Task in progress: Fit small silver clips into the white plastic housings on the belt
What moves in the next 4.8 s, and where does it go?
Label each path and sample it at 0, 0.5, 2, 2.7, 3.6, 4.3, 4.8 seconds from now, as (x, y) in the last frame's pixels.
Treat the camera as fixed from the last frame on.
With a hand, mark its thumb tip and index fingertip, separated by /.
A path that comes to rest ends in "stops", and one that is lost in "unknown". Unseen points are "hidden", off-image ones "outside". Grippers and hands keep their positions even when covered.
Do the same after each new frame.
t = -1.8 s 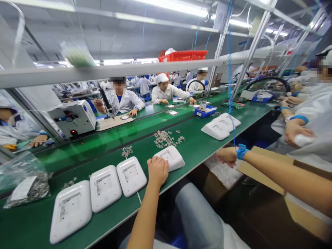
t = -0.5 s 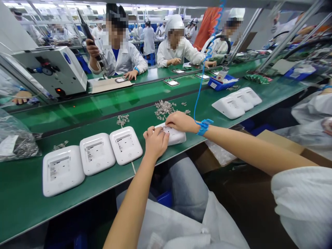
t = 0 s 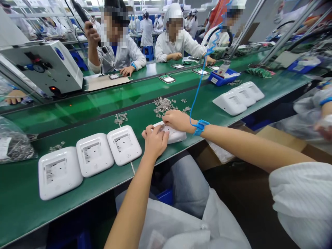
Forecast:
white plastic housing: (172, 133) (171, 133) (153, 135) (109, 146) stops
white plastic housing: (229, 104) (229, 104) (229, 104) (232, 100) (167, 133) (164, 133) (165, 136)
left hand: (168, 132)/(166, 136) (168, 133)/(166, 137) (169, 146)/(159, 145) (145, 146)/(139, 144) (167, 142)/(165, 138) (164, 141)/(163, 140) (148, 111)/(145, 107)
right hand: (168, 122)/(167, 125) (167, 124)/(166, 126) (185, 117)/(186, 117) (228, 102)/(236, 101) (184, 101)/(182, 101) (174, 97)/(173, 97) (147, 107)/(145, 105)

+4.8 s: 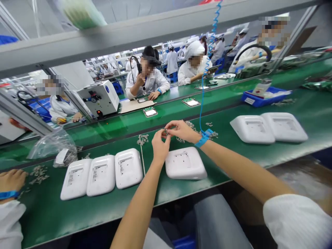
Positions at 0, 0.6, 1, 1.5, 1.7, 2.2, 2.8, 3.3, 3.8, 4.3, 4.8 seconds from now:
small silver clip: (165, 131) (171, 133) (172, 134) (172, 133) (171, 133) (173, 131) (174, 128) (180, 152) (182, 153) (182, 154) hidden
left hand: (168, 134)/(166, 131) (172, 135)/(171, 133) (172, 133)/(172, 133) (172, 133)/(171, 135) (172, 133)/(171, 136) (166, 135)/(168, 135) (167, 136)/(169, 136) (194, 169)/(188, 166) (195, 169)/(189, 168) (194, 169)/(190, 165) (193, 168)/(188, 171)
right hand: (167, 131)/(166, 129) (174, 133)/(170, 134) (176, 133)/(173, 136) (174, 132)/(174, 132) (175, 133)/(173, 134) (176, 129)/(173, 131) (177, 130)/(174, 129) (182, 151)/(182, 153) (185, 152)/(183, 153) (185, 156)/(183, 156) (200, 142)/(202, 140)

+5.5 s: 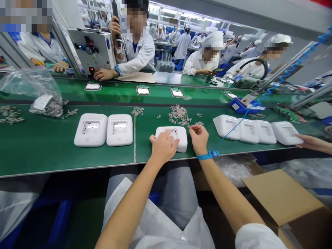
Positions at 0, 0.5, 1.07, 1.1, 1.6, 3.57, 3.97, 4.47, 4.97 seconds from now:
white plastic housing: (172, 138) (171, 140) (169, 139) (169, 139) (170, 139) (148, 134) (121, 134) (112, 131) (112, 131)
white plastic housing: (227, 127) (227, 127) (227, 127) (227, 127) (227, 127) hidden (220, 128) (194, 143) (178, 141)
left hand: (177, 139)/(174, 143) (176, 139)/(175, 140) (176, 138)/(176, 139) (176, 139)/(176, 139) (177, 139)/(175, 139) (146, 128)/(143, 130) (120, 127)/(114, 131) (161, 118)/(166, 114) (162, 117)/(165, 120)
right hand: (190, 130)/(191, 128) (176, 133)/(172, 125) (177, 132)/(174, 120) (177, 132)/(174, 119) (176, 133)/(172, 120) (192, 135)/(194, 134) (215, 131)/(222, 131) (183, 141)/(183, 137) (181, 119)/(182, 119)

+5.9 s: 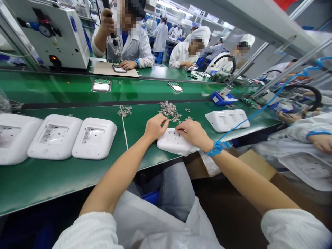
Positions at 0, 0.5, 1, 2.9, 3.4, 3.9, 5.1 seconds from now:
white plastic housing: (175, 141) (175, 142) (174, 143) (144, 142) (129, 138) (113, 144) (96, 138)
white plastic housing: (218, 121) (218, 121) (218, 121) hidden hidden hidden (186, 137)
left hand: (168, 120)/(166, 124) (169, 130)/(167, 131) (170, 132)/(172, 133) (149, 144)/(144, 148) (133, 131)/(127, 134) (117, 138)/(110, 143) (186, 151)/(179, 143)

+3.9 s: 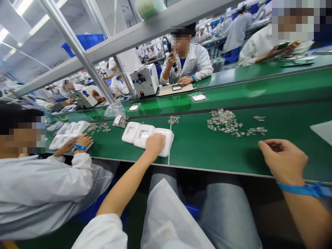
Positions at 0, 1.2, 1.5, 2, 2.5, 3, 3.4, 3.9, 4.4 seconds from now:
white plastic housing: (162, 141) (153, 136) stops
white plastic housing: hidden (239, 148) (233, 149) (230, 151) stops
small silver clip: hidden hidden hidden (241, 108) (247, 105) (245, 104) (248, 104) (247, 105) (246, 108)
left hand: (163, 137)/(159, 140) (228, 162)/(224, 153) (222, 154)/(216, 151) (243, 110)/(244, 107) (244, 107)/(241, 106) (240, 105)/(237, 105) (240, 105)/(235, 105) (242, 108)/(243, 107) (246, 109)/(242, 107)
right hand: (264, 142)/(265, 138) (245, 110)/(245, 111) (257, 114)/(257, 114) (243, 107)/(242, 109) (253, 102)/(252, 103) (251, 103)/(250, 104) (252, 101)/(250, 102) (253, 101)/(253, 102) (248, 104)/(246, 108)

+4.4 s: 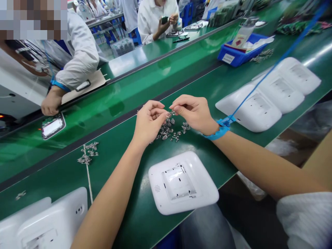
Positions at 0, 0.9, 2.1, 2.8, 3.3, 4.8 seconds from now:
white plastic housing: (183, 183) (183, 183) (183, 183) (183, 183) (183, 183) (131, 235)
small silver clip: (171, 113) (168, 113) (172, 174) (169, 176) (171, 177) hidden
left hand: (172, 113)/(166, 110) (167, 110)/(161, 108) (145, 105)/(138, 87) (135, 96)/(111, 108) (127, 94)/(96, 111) unknown
right hand: (171, 108)/(170, 111) (169, 114)/(170, 110) (174, 172)/(174, 173) (171, 174)/(175, 178) (173, 174)/(174, 177) outside

